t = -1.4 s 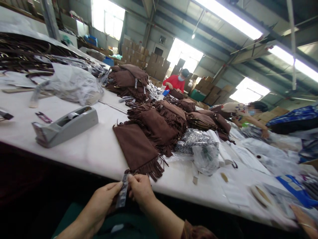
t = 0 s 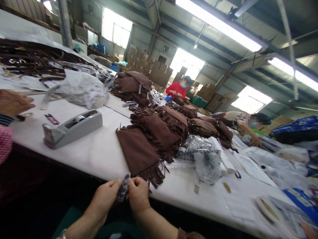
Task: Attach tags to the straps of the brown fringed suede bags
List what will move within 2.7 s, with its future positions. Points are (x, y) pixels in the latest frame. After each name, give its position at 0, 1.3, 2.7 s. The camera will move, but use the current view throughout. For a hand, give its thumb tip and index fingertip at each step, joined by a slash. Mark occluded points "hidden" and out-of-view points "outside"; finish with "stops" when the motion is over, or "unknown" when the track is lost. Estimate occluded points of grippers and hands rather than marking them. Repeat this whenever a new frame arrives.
small clear plastic sleeve: (123, 189) (123, 183) (118, 182)
right hand: (128, 179)/(128, 186) (128, 181)/(126, 180) (123, 187)/(120, 185)

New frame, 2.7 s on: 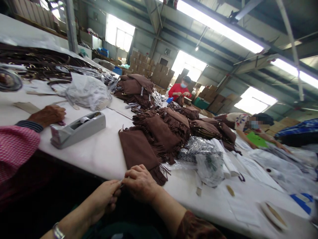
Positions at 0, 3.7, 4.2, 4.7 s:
right hand: (125, 187)/(123, 185) (223, 174)/(224, 178) unknown

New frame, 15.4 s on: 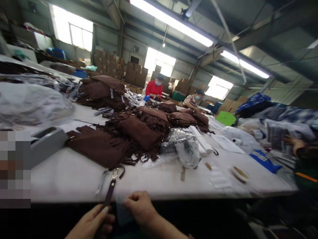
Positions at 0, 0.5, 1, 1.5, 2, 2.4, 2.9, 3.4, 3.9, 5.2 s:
brown fringed suede bag with strap: (97, 147) (100, 148) (99, 149) (100, 149) (100, 149) (99, 149) (98, 149) (99, 148) (100, 147) (98, 160)
long clear plastic sleeve: (123, 210) (118, 228) (118, 231) (119, 231) (117, 235) (117, 236) (115, 229) (116, 221) (119, 216) (121, 228)
right hand: (121, 203)/(125, 208) (119, 225)/(120, 229) (120, 230)/(119, 233) (117, 228)/(119, 233) (115, 227)/(116, 225) (114, 212)/(116, 218) (113, 194)/(117, 204) (114, 200)/(119, 206) (117, 191)/(118, 195) (119, 228)/(123, 229)

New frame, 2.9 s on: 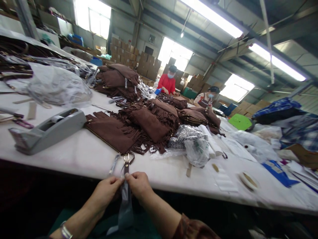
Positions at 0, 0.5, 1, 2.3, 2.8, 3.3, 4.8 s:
brown fringed suede bag with strap: (114, 133) (115, 133) (116, 132) (113, 143) stops
long clear plastic sleeve: (126, 204) (127, 198) (129, 194) (130, 205) (129, 210) (125, 210) (124, 209)
left hand: (128, 177)/(123, 187) (128, 169)/(126, 176) (134, 178)/(127, 190) (127, 169)/(125, 175) (125, 172)/(123, 177) (126, 195)/(125, 196) (123, 183)/(122, 186)
right hand: (124, 175)/(128, 184) (126, 180)/(129, 186) (128, 173)/(129, 177) (129, 204)/(132, 206) (128, 189)/(128, 196) (125, 201)/(126, 201) (128, 188)/(125, 190)

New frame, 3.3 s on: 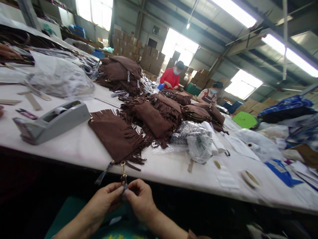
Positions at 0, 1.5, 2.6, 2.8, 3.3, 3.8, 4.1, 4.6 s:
long clear plastic sleeve: (127, 200) (125, 199) (128, 194) (133, 196) (133, 198) (132, 197) stops
left hand: (128, 186)/(127, 187) (125, 175)/(124, 177) (126, 173)/(124, 177) (124, 167)/(124, 171) (125, 169)/(125, 173) (124, 169)/(123, 176) (117, 167)/(119, 171) (128, 174)/(127, 184)
right hand: (127, 192)/(128, 192) (130, 180)/(127, 182) (125, 186)/(126, 192) (125, 181)/(127, 189) (123, 168)/(125, 177) (125, 172)/(126, 181) (127, 200)/(127, 206) (125, 188)/(123, 195)

